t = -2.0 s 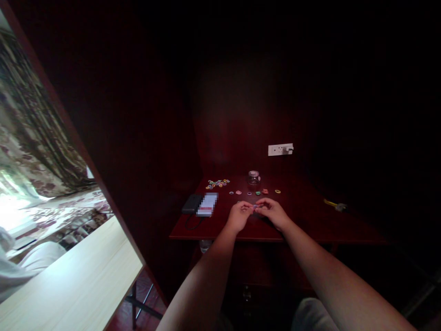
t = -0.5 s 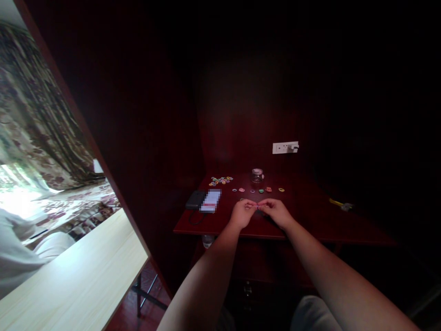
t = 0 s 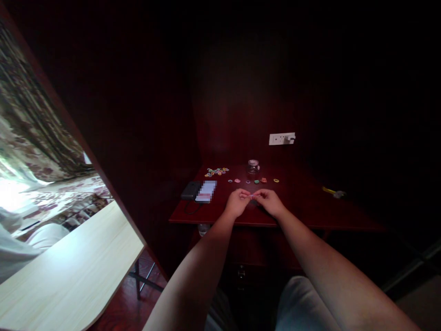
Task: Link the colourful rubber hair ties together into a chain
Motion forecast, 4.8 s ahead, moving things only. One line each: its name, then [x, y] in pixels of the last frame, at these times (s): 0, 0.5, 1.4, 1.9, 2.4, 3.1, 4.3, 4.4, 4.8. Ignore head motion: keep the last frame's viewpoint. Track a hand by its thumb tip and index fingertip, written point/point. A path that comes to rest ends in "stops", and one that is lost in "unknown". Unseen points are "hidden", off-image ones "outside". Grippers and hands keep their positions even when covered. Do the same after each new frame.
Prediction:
right hand: [254, 197]/[254, 199] [255, 196]/[256, 199] [255, 196]/[255, 198] [255, 197]/[256, 198] [255, 197]/[255, 197] [256, 196]/[256, 198] [257, 195]/[256, 196] [257, 194]/[257, 194] [260, 192]/[260, 191]

